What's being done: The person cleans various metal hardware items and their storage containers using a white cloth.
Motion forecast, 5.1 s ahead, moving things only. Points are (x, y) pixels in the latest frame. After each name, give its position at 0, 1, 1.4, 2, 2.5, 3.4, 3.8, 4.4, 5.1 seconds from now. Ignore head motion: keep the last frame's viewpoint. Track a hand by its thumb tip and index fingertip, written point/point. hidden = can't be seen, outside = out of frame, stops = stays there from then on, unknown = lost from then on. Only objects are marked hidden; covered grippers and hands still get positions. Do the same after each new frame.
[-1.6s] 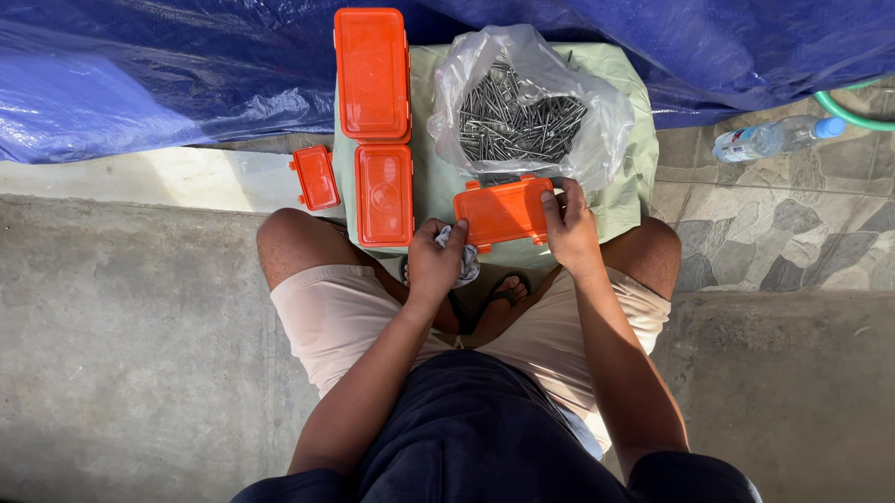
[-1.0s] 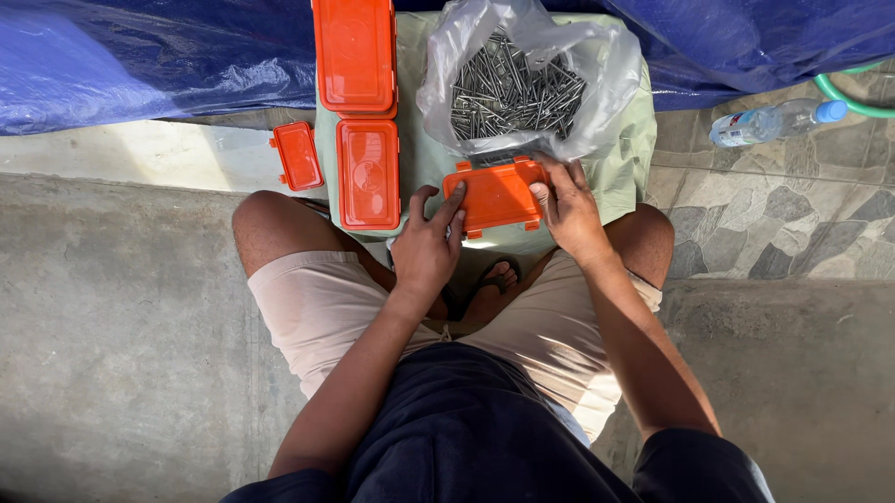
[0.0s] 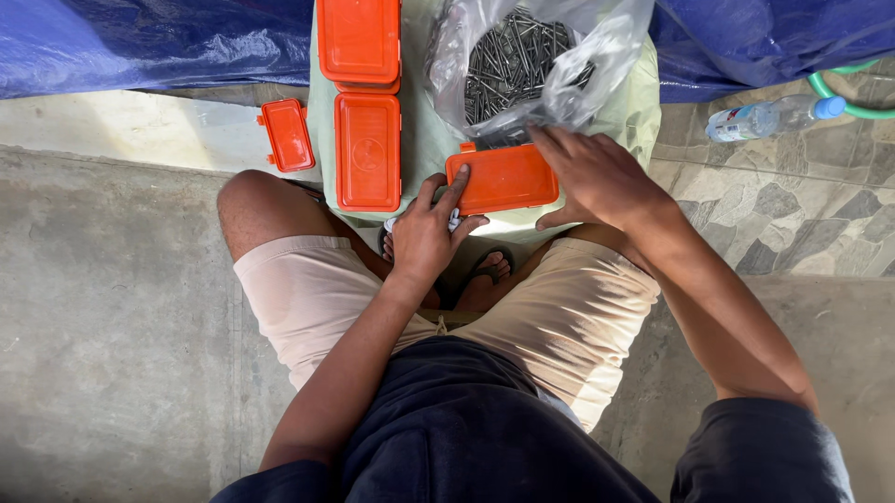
black box with orange lid: (502, 179) (489, 187) (493, 184) (399, 171) (351, 145) (354, 167) stops
open black box with orange label: hidden hidden hidden hidden hidden (233, 185) (229, 204) (191, 175) (453, 219)
white cloth: (453, 221) (444, 239) (448, 261) (373, 265) (303, 223) (264, 237) (246, 231) (213, 218) (191, 191)
left hand: (487, 227)/(468, 177) (464, 248)/(453, 177) (469, 252)/(439, 211) (394, 240)/(369, 185) (317, 201)/(330, 147) (256, 196)/(216, 205) (254, 204)/(210, 218) (185, 206)/(167, 182) (160, 153)/(169, 112)
right hand: (542, 238)/(526, 135) (484, 234)/(467, 151) (514, 221)/(491, 153) (371, 207)/(441, 143) (326, 175)/(406, 109) (389, 187)/(409, 134) (575, 193)/(565, 186) (443, 208)/(482, 135) (507, 256)/(505, 239)

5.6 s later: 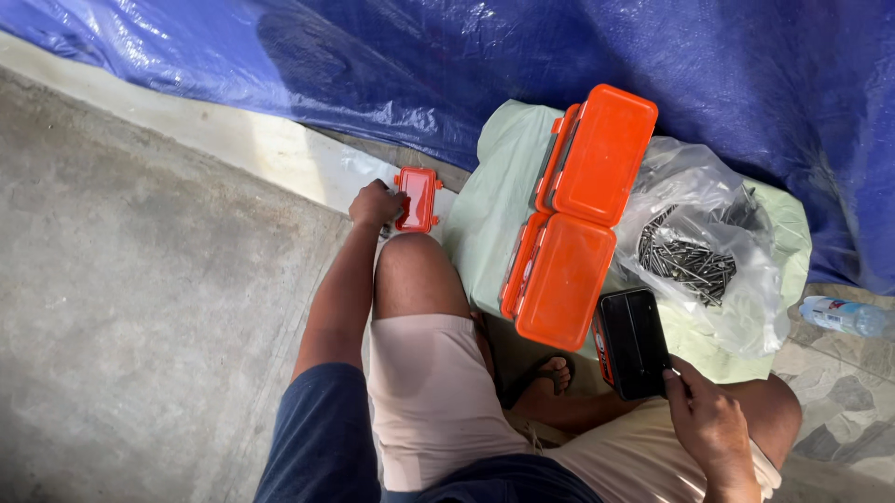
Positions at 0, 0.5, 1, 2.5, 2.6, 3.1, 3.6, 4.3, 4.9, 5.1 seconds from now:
open black box with orange label: (632, 344) (633, 342) (643, 338) (647, 319) (647, 319) (622, 319) (613, 305) (628, 347) (623, 387) (611, 357)
orange lid with side clips: (417, 200) (413, 196) (466, 184) (584, 229) stops
white cloth: (385, 226) (362, 204) (372, 174) (656, 384) (663, 390) (813, 433) (690, 351) (767, 394) (691, 406) (668, 411)
left hand: (404, 204)/(386, 202) (381, 185)/(374, 180) (376, 162)/(378, 150) (646, 347)/(671, 351) (645, 357)/(665, 355) (603, 348)/(584, 327) (602, 329)/(560, 295) (614, 374)/(586, 309) (607, 360)/(609, 323) (599, 340)/(597, 317)
right hand: (672, 386)/(668, 367) (670, 385)/(669, 368) (680, 387)/(676, 369) (674, 416)/(686, 386) (674, 396)/(676, 386) (869, 444)/(852, 446) (697, 353)/(715, 335) (789, 436)/(819, 408) (659, 427)/(695, 391) (670, 425)/(689, 402)

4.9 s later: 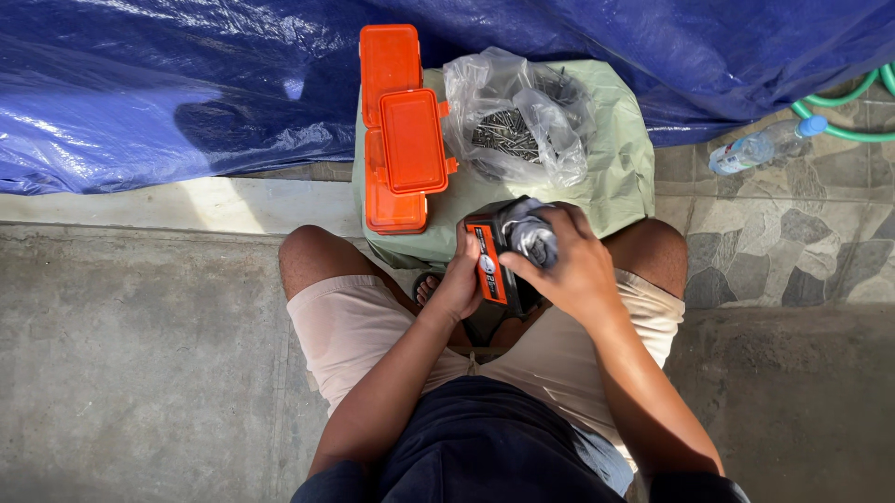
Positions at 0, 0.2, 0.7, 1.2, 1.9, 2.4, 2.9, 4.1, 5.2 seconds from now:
open black box with orange label: (501, 258) (488, 240) (509, 249) (497, 235) (509, 263) (499, 250) (491, 242) (500, 238) (492, 235)
white cloth: (530, 236) (517, 249) (558, 219) (523, 267) (531, 206) (527, 238) (487, 261) (490, 273) (470, 275)
left hand: (473, 238)/(480, 215) (465, 227)/(477, 218) (497, 215)/(509, 232) (473, 214)/(495, 224) (486, 231)/(503, 252) (472, 222)/(508, 233) (465, 222)/(500, 230) (463, 230)/(500, 225) (480, 223)/(511, 229)
right hand: (509, 263)/(532, 224) (524, 261)/(528, 234) (526, 256)/(517, 237) (533, 274)/(534, 250) (534, 241)/(554, 203) (529, 253)/(549, 229) (498, 287)/(493, 291) (500, 281)/(504, 247) (473, 279)/(479, 266)

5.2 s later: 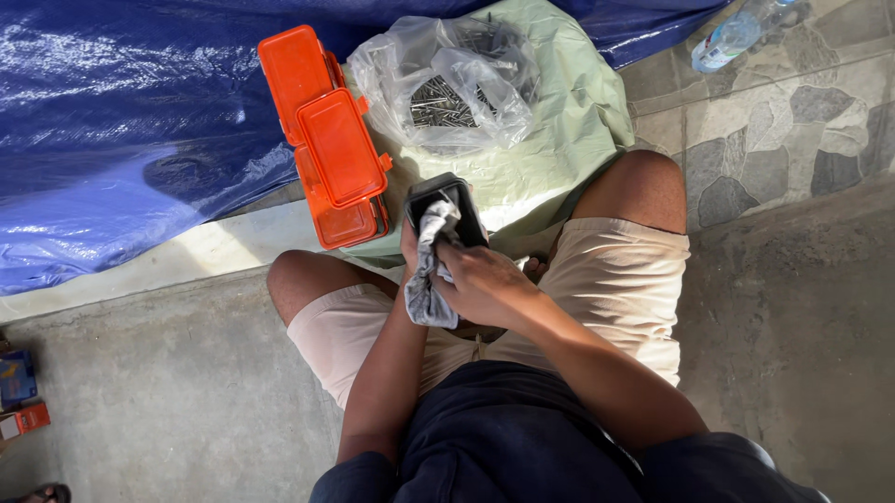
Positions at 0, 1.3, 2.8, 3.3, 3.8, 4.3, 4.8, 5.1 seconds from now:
open black box with orange label: (446, 221) (458, 219) (423, 204) (436, 204) (365, 172) (386, 179) (374, 198) (362, 194)
white cloth: (431, 268) (486, 241) (471, 229) (461, 272) (492, 226) (428, 256) (428, 275) (428, 248)
left hand: (431, 211)/(466, 208) (439, 196)/(443, 202) (377, 220)/(417, 201) (396, 216)/(437, 171) (386, 220)/(417, 171) (375, 214)/(403, 176) (358, 237)/(387, 205) (362, 241)/(389, 211)
right hand: (434, 272)/(440, 256) (497, 255)/(482, 242) (474, 250)/(465, 228) (461, 269)/(471, 272) (516, 245)/(494, 208) (445, 273)/(422, 226) (428, 279)/(392, 220) (439, 271)/(423, 206)

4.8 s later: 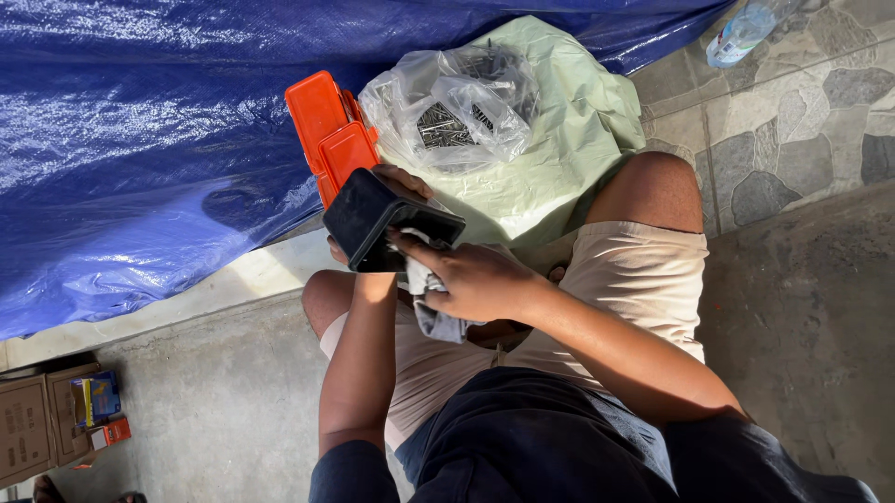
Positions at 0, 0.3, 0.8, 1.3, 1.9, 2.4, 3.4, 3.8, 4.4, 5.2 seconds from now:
open black box with orange label: (389, 222) (379, 220) (381, 223) (399, 217) (391, 218) (414, 214) (399, 211) (394, 204) (481, 227) (488, 247)
white cloth: (432, 291) (429, 266) (422, 287) (408, 300) (436, 266) (447, 241) (442, 245) (486, 276) (509, 197) (503, 180)
left hand: (374, 259)/(402, 228) (378, 262)/(405, 233) (371, 262)/(401, 236) (371, 268)/(402, 245) (373, 235)/(417, 214) (369, 229)/(416, 213) (391, 253)/(429, 187) (357, 225)/(397, 183) (439, 200)/(482, 208) (457, 223)/(496, 232)
right hand: (432, 295)/(398, 242) (441, 287)/(423, 228) (420, 292)/(405, 239) (401, 295)/(386, 259) (432, 291)/(427, 245) (465, 262)/(448, 239) (446, 265)/(446, 238) (504, 276)/(477, 256) (500, 257)/(490, 223) (523, 208)/(509, 159)

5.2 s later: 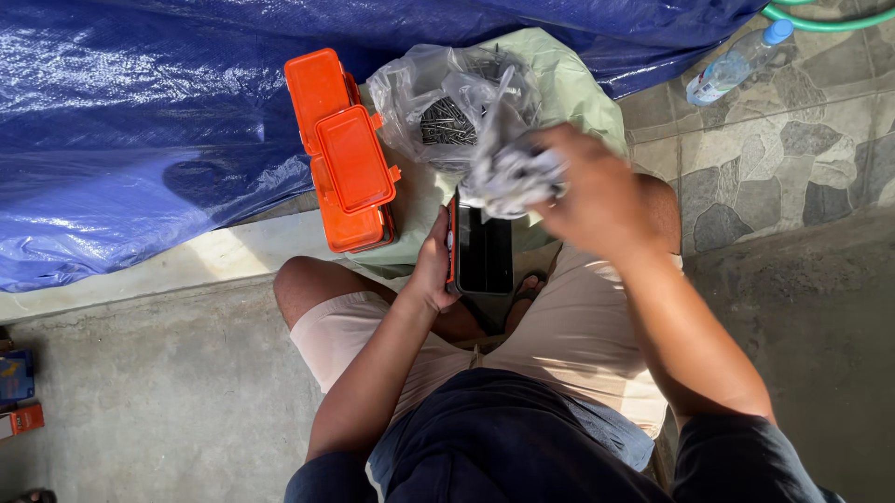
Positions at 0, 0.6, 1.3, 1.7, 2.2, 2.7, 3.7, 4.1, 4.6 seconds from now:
open black box with orange label: (480, 245) (469, 245) (473, 242) (481, 236) (486, 234) (481, 236) (471, 190) (476, 178) (468, 215)
white cloth: (512, 176) (548, 206) (517, 222) (502, 197) (507, 251) (486, 229) (530, 266) (490, 264) (555, 276)
left hand: (452, 217)/(488, 230) (433, 218)/(468, 221) (443, 208)/(466, 219) (460, 204)/(481, 220) (458, 212)/(485, 222) (459, 220)/(476, 213) (473, 184)/(474, 157) (482, 192)/(473, 140) (415, 203)/(449, 191)
right hand: (528, 206)/(521, 156) (532, 220)/(543, 187) (524, 253)/(530, 206) (505, 243)/(498, 232) (508, 270)/(506, 265) (495, 253)/(469, 235) (537, 256)/(535, 233) (494, 260)/(504, 242) (565, 255)/(570, 227)

